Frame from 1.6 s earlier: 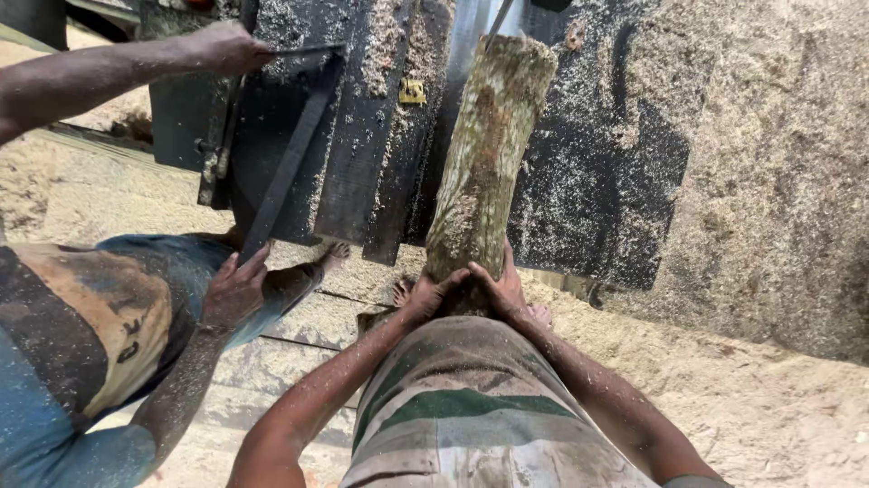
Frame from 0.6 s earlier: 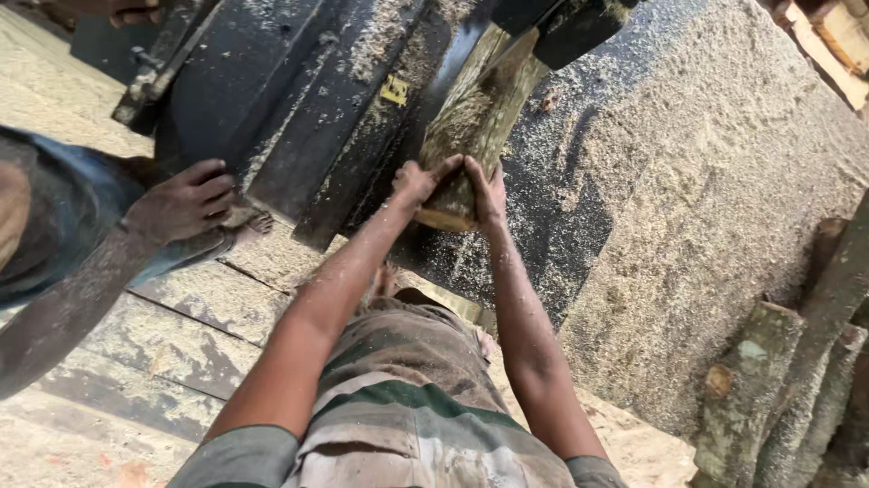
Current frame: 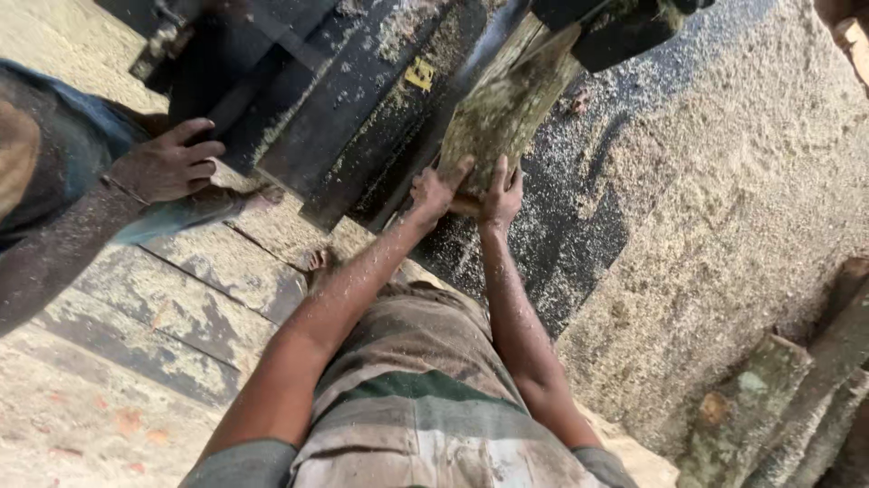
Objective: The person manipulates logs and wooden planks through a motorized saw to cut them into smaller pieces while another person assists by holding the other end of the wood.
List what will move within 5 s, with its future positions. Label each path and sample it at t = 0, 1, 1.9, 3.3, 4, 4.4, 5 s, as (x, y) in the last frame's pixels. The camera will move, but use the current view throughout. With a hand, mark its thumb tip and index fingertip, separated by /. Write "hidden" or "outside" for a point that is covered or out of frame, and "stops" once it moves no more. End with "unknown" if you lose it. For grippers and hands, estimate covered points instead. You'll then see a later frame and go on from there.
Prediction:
short mossy log: (509, 106) (593, 32) (426, 252) (357, 247) (393, 162) (374, 145) (428, 76)
left hand: (469, 163)/(430, 167) (392, 240)/(388, 244) (369, 361)/(339, 300) (318, 324)/(300, 263) (387, 217)/(364, 159) (329, 224)/(344, 183) (369, 147)/(394, 113)
right hand: (503, 158)/(521, 161) (544, 157)/(583, 137) (431, 346)/(423, 327) (338, 294)/(378, 292) (404, 187)/(435, 196) (379, 212)/(417, 209) (435, 145)/(464, 147)

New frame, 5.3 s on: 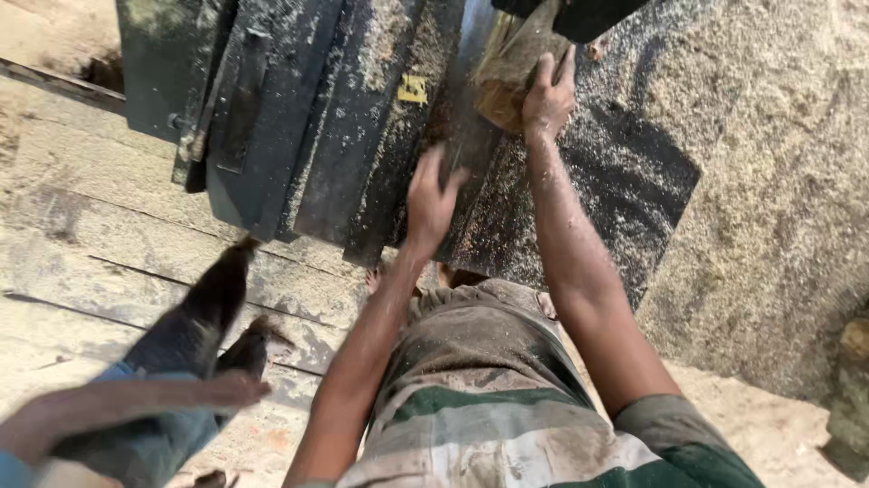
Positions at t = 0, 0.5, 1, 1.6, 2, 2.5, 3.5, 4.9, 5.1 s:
short mossy log: (519, 61) (525, 100) (525, 100) (525, 100) (530, 224) (392, 291) (440, 135) (447, 26) (448, 20)
narrow dark guide bar: (402, 136) (399, 121) (391, 152) (342, 125) stops
left hand: (457, 177)/(438, 153) (370, 255)/(356, 263) (363, 303)/(318, 290) (365, 346)/(348, 338) (389, 336)/(374, 309) (381, 346)/(374, 301) (392, 233)/(402, 182) (434, 15)/(431, 6) outside
right hand: (547, 59)/(569, 51) (519, 93)/(530, 88) (382, 220)/(395, 195) (425, 280)/(431, 251) (494, 216)/(580, 193) (385, 258)/(464, 232) (418, 135)/(498, 118) (508, 262)/(489, 246) (549, 312)/(535, 295)

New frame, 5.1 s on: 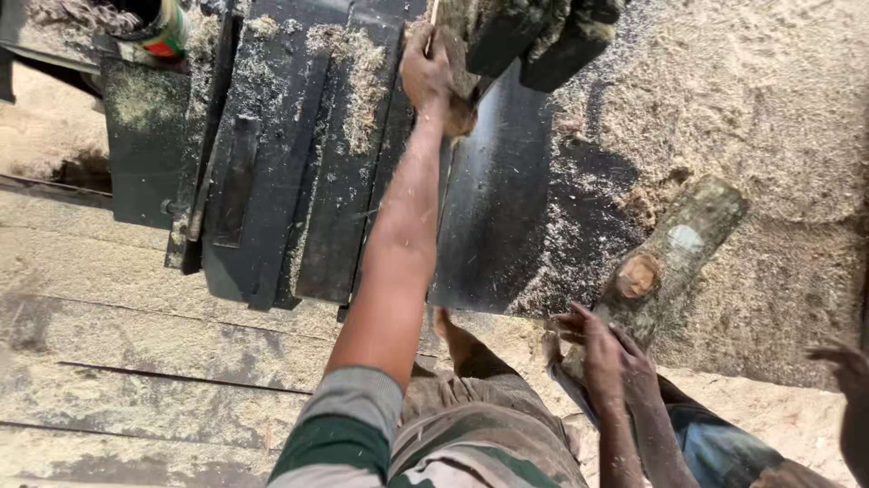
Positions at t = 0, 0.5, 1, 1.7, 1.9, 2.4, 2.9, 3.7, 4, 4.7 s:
short log with knot and white patch: (663, 268) (637, 279) (578, 286) (438, 333) (427, 312) (441, 221) (452, 169) (455, 123) (462, 104) (441, 100)
left hand: (436, 24)/(429, 23) (422, 314)/(425, 310) (520, 365)/(508, 334) (430, 464)/(414, 401) (424, 425)/(405, 372) (438, 343)/(414, 307) (444, 287)/(411, 254) (461, 190)/(415, 170) (460, 195)/(407, 182) (456, 172)/(400, 167)
right hand: (590, 313)/(570, 299) (632, 277)/(650, 294) (527, 285)/(599, 291) (434, 396)/(447, 363) (417, 379)/(447, 341) (419, 307)/(464, 275) (425, 246)/(470, 222) (452, 152)/(474, 141) (469, 183)/(479, 174) (460, 163)/(474, 151)

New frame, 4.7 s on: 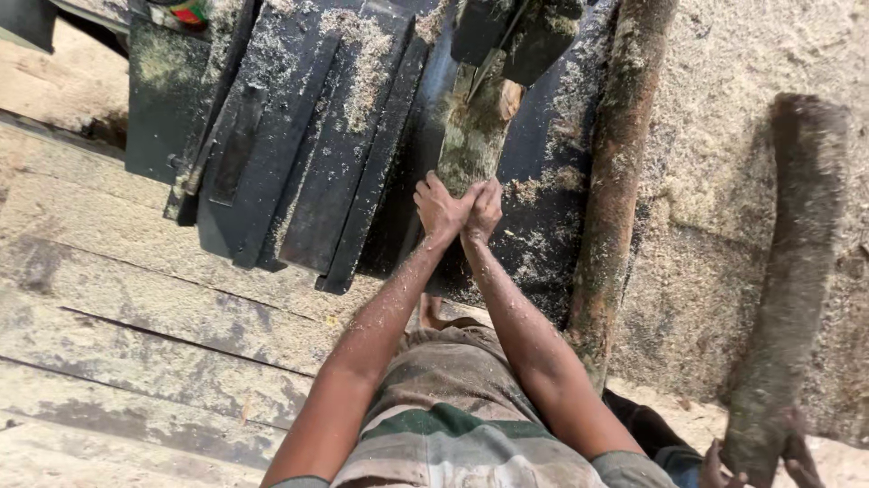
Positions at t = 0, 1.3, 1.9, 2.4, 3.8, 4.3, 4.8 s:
short log with knot and white patch: (481, 119) hidden (599, 147) (542, 286) (501, 179) (503, 135) (503, 122)
left hand: (482, 185)/(429, 174) (401, 328)/(391, 324) (456, 347)/(443, 330) (492, 379)/(479, 350) (488, 288)/(448, 229) (501, 247)/(455, 189) (476, 233)/(463, 195)
right hand: (486, 179)/(497, 172) (518, 209)/(547, 176) (610, 281)/(606, 272) (494, 339)/(560, 321) (489, 235)/(523, 219) (508, 181)/(522, 175) (515, 188)/(523, 180)

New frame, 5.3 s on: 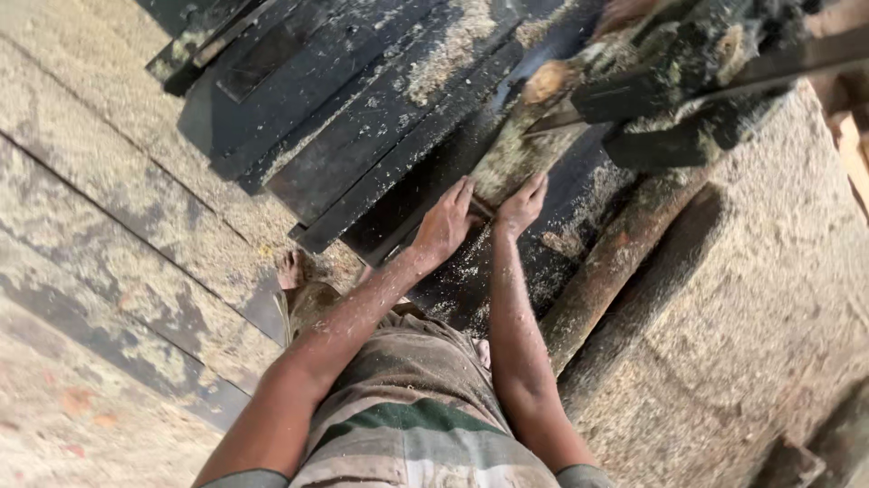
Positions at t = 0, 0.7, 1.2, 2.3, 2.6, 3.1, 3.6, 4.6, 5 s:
short log with knot and white patch: (540, 122) (551, 118) (559, 115) (391, 214) (400, 190) (449, 146) (484, 110) (512, 102) hidden
long reddish-brown log: (627, 251) (627, 251) (627, 251) (627, 251) (627, 251) (627, 251) (627, 251) (627, 251) (546, 339)
narrow dark guide bar: (414, 146) (403, 125) (393, 133) (406, 138) stops
left hand: (475, 220)/(466, 179) (309, 249)/(303, 249) (272, 246)/(287, 257) (282, 294)/(300, 268) (295, 275)/(308, 252) (355, 224)/(371, 191) (394, 203)/(409, 166) (338, 282)/(344, 265) (312, 323)/(321, 306)
right hand: (540, 174)/(546, 171) (510, 232)/(551, 224) (344, 201)/(381, 181) (325, 237)/(400, 244) (338, 216)/(411, 223) (418, 190)/(448, 192) (446, 190)/(454, 181) (495, 441)/(490, 451) (444, 400)/(495, 412)

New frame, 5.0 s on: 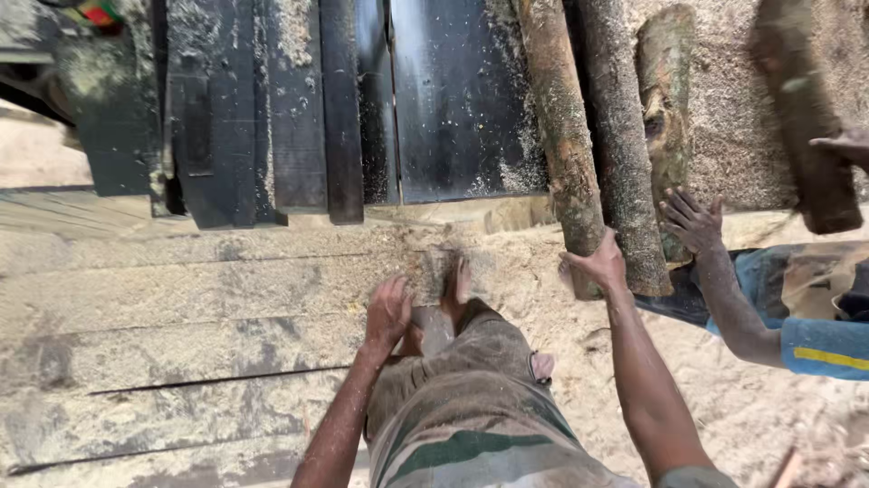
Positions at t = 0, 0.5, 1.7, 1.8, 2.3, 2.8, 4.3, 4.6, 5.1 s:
long reddish-brown log: (559, 122) (457, 133) (401, 214) (403, 225) (409, 235) (418, 187) outside outside outside
left hand: (409, 296)/(403, 279) (447, 315)/(423, 290) (449, 423)/(434, 398) (449, 429)/(431, 403) (452, 425)/(435, 398) (461, 398)/(429, 372) (430, 157)/(405, 161) (437, 126)/(391, 118) (434, 64)/(386, 60)
right hand: (557, 259)/(605, 229) (443, 279)/(437, 273) (408, 355)/(434, 305) (407, 365)/(435, 313) (412, 361)/(450, 319) (417, 333)/(450, 287) (389, 83)/(426, 61) (385, 28)/(419, 12) outside

